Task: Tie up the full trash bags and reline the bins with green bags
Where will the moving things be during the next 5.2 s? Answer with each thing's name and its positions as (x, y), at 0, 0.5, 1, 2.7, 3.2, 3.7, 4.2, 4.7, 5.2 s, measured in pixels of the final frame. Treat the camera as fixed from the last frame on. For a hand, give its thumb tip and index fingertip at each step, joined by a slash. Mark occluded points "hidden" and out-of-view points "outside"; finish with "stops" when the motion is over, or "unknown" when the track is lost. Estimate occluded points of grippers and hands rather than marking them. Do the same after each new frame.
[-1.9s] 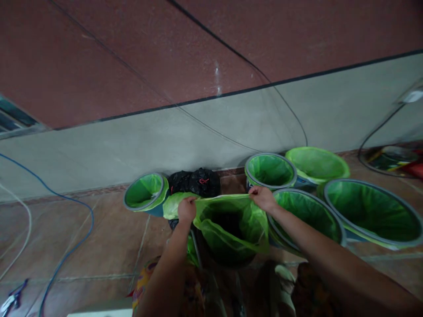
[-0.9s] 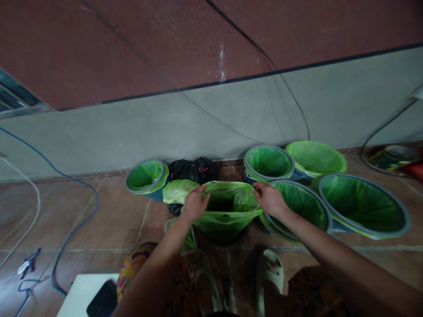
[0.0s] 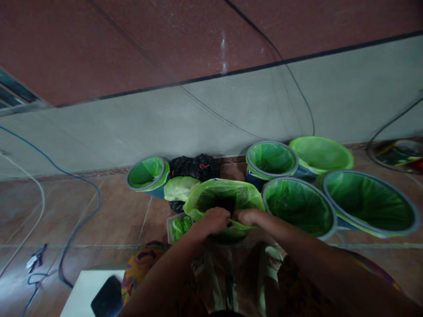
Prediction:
filled green trash bag with white drawstring: (225, 205) (223, 206) (223, 205) (222, 206) (222, 213) (222, 211) (230, 211) (231, 215) (225, 218)
left hand: (226, 222)/(228, 224) (226, 217)/(227, 219) (230, 221)/(230, 227) (221, 213)/(219, 219) (209, 195)/(213, 192) (208, 188)/(209, 187) (216, 174)/(217, 170) (225, 180)/(225, 175) (227, 185)/(233, 176)
right hand: (229, 228)/(232, 227) (236, 218)/(230, 221) (231, 213)/(229, 215) (227, 216)/(224, 219) (237, 188)/(239, 189) (240, 189)/(238, 190) (243, 185)/(239, 186) (236, 178)/(233, 178) (228, 185)/(227, 190)

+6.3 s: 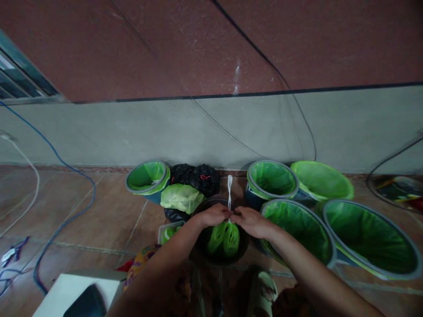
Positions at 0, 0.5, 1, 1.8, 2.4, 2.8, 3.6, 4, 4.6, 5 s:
left hand: (234, 215)/(232, 225) (227, 218)/(233, 219) (231, 213)/(232, 211) (230, 203)/(229, 206) (228, 206)/(229, 207) (225, 212)/(223, 212) (218, 206)/(217, 210) (224, 200)/(221, 210) (235, 212)/(233, 218) (231, 214)/(228, 214)
right hand: (233, 215)/(233, 219) (239, 226)/(237, 223) (233, 217)/(228, 215) (232, 208)/(228, 208) (231, 207)/(229, 207) (239, 211)/(238, 215) (240, 219)/(239, 223) (237, 211)/(236, 217) (234, 200)/(231, 190) (233, 211)/(232, 215)

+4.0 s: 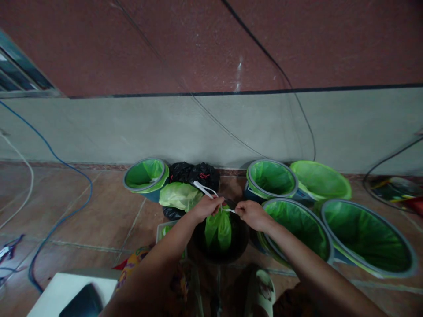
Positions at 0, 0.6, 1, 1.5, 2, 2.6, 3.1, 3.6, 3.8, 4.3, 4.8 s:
filled green trash bag with white drawstring: (218, 229) (221, 234) (221, 235) (220, 232) (220, 234) (221, 232) (222, 242) (218, 235) (213, 232) (189, 167) (175, 172)
left hand: (224, 198)/(220, 208) (235, 211)/(233, 217) (231, 212)/(228, 212) (225, 210)/(228, 208) (226, 208)/(229, 209) (212, 215)/(217, 209) unknown
right hand: (237, 210)/(235, 215) (234, 199)/(231, 188) (232, 209)/(232, 213) (235, 211)/(230, 211) (230, 211)/(227, 215) (241, 216)/(236, 214) (231, 238)/(223, 218) (224, 223)/(222, 224) (218, 209)/(219, 212) (169, 142)/(173, 143) (198, 177)/(199, 168)

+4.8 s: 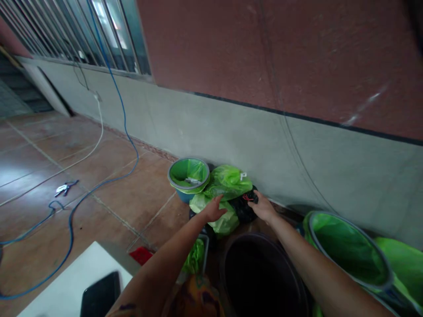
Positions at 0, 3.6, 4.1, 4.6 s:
empty green bin liner: (194, 256) (239, 246) (272, 261) (340, 292)
right hand: (250, 201)/(252, 190) (269, 238)/(271, 233) unknown

